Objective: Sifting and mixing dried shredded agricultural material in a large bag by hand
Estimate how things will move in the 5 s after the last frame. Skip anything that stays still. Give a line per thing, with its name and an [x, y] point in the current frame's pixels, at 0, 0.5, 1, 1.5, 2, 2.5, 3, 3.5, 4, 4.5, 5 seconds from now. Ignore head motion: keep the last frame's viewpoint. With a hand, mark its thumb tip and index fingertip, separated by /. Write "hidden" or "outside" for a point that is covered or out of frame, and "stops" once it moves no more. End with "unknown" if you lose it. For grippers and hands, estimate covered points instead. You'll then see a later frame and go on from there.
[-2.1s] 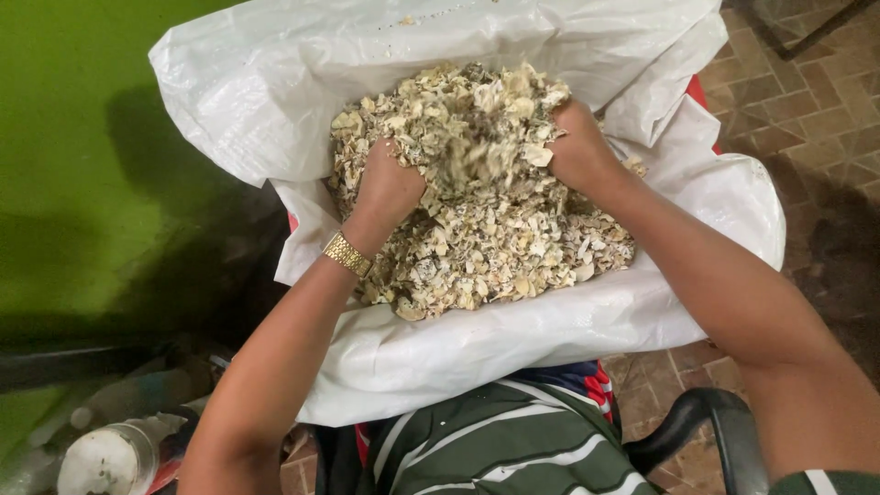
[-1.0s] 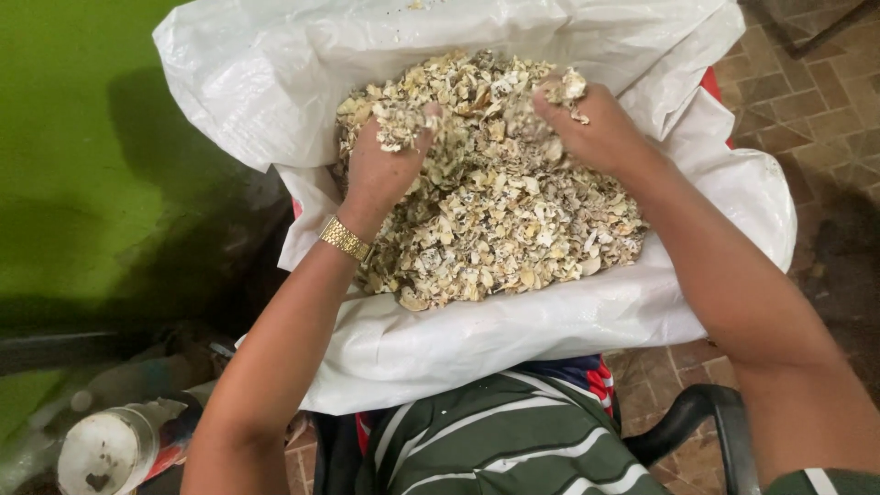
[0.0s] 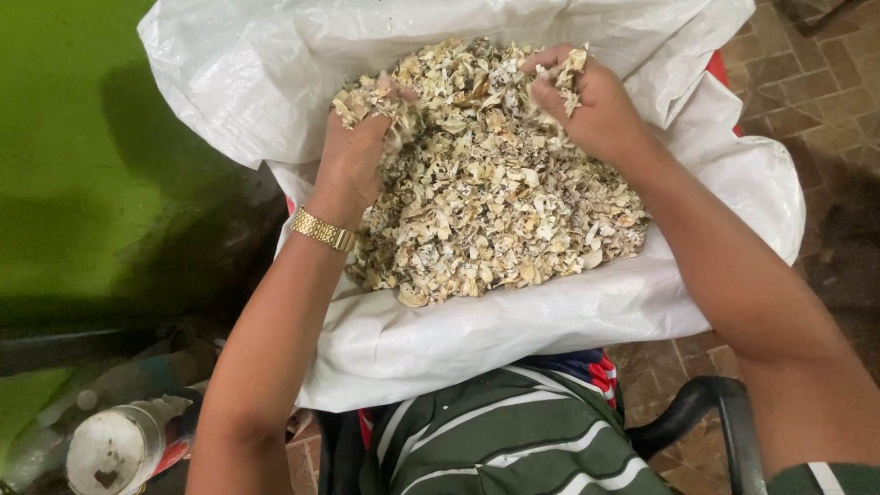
left hand: [401, 114]/[405, 95] [403, 85]/[336, 110] [405, 108]/[414, 108] [426, 96]/[429, 106] [458, 183]/[409, 213] [478, 185]/[446, 199] [466, 172]/[443, 170] [438, 158]/[435, 150] [440, 132]/[395, 148] [435, 138]/[410, 112] [427, 115]/[405, 123]
right hand: [532, 84]/[524, 71] [548, 92]/[540, 81] [574, 102]/[537, 74] [471, 240]/[456, 241] [542, 185]/[544, 165] [488, 159]/[514, 145] [466, 168]/[488, 109] [509, 119]/[503, 142] [518, 99]/[499, 100] [524, 115]/[535, 70] [525, 84]/[551, 80]

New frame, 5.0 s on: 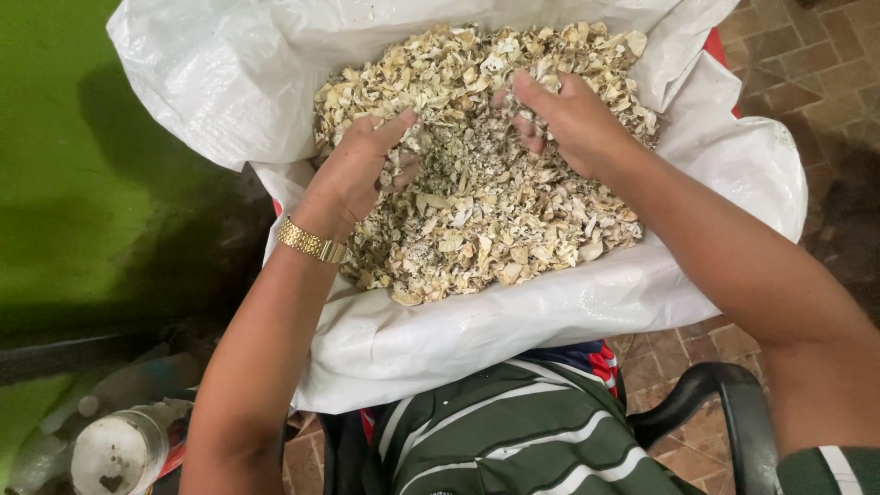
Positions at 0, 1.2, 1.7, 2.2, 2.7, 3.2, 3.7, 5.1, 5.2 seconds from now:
left hand: [415, 111]/[394, 118] [418, 122]/[432, 113] [423, 128]/[438, 139] [406, 104]/[420, 140] [417, 117]/[444, 137] [404, 110]/[420, 139] [411, 119]/[417, 108] [458, 181]/[432, 106] [444, 173]/[428, 120]
right hand: [516, 74]/[544, 68] [526, 79]/[545, 68] [520, 98]/[521, 71] [534, 64]/[498, 82] [536, 71]/[525, 70] [535, 66]/[530, 83] [542, 70]/[527, 58] [459, 157]/[505, 163] [490, 162]/[510, 157]

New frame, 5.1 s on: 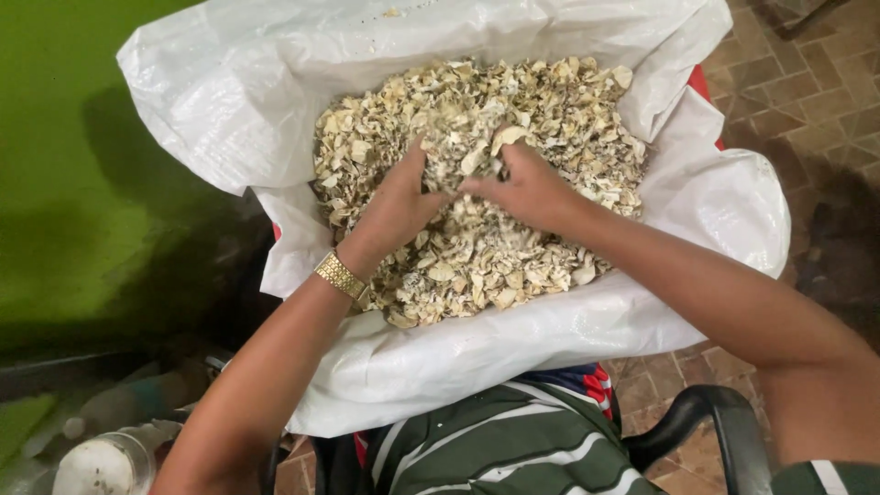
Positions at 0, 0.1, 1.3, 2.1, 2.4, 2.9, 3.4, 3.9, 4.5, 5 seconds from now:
left hand: [456, 203]/[432, 131] [443, 195]/[428, 144] [416, 132]/[409, 128] [404, 134]/[422, 115] [391, 122]/[411, 131] [415, 152]/[422, 149] [453, 233]/[416, 246] [484, 285]/[453, 250] [467, 170]/[422, 154] [425, 190]/[424, 143]
right hand: [457, 180]/[502, 186] [488, 185]/[507, 180] [507, 119]/[504, 118] [515, 105]/[511, 125] [488, 148]/[474, 140] [456, 264]/[468, 259] [493, 218]/[508, 196] [459, 204]/[477, 194] [492, 152]/[480, 143] [500, 172]/[484, 140]

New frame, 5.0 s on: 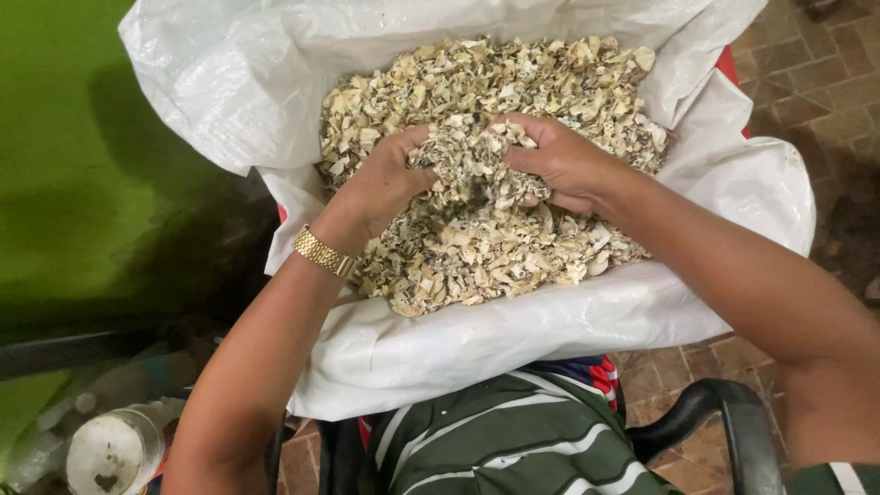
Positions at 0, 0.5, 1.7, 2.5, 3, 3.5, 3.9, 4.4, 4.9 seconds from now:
left hand: [433, 176]/[433, 127] [432, 131]/[399, 113] [420, 112]/[404, 104] [468, 163]/[447, 122] [469, 145]/[459, 138] [431, 125]/[423, 154] [434, 126]/[423, 152] [449, 134]/[431, 157] [433, 120]/[424, 155]
right hand: [510, 159]/[495, 124] [520, 130]/[542, 85] [510, 121]/[503, 103] [480, 143]/[480, 151] [468, 148]/[455, 164] [489, 142]/[490, 165] [492, 238]/[469, 207] [518, 115]/[543, 142] [517, 98]/[526, 112]

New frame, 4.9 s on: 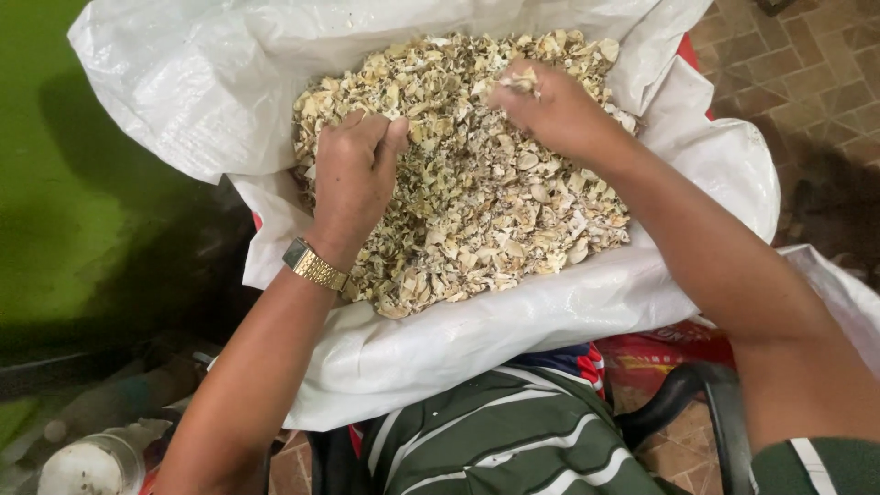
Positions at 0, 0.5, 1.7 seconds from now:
left hand: [408, 121]/[401, 156] [414, 129]/[392, 166] [409, 182]/[369, 207]
right hand: [490, 96]/[500, 110] [499, 107]/[488, 123] [488, 143]/[482, 148]

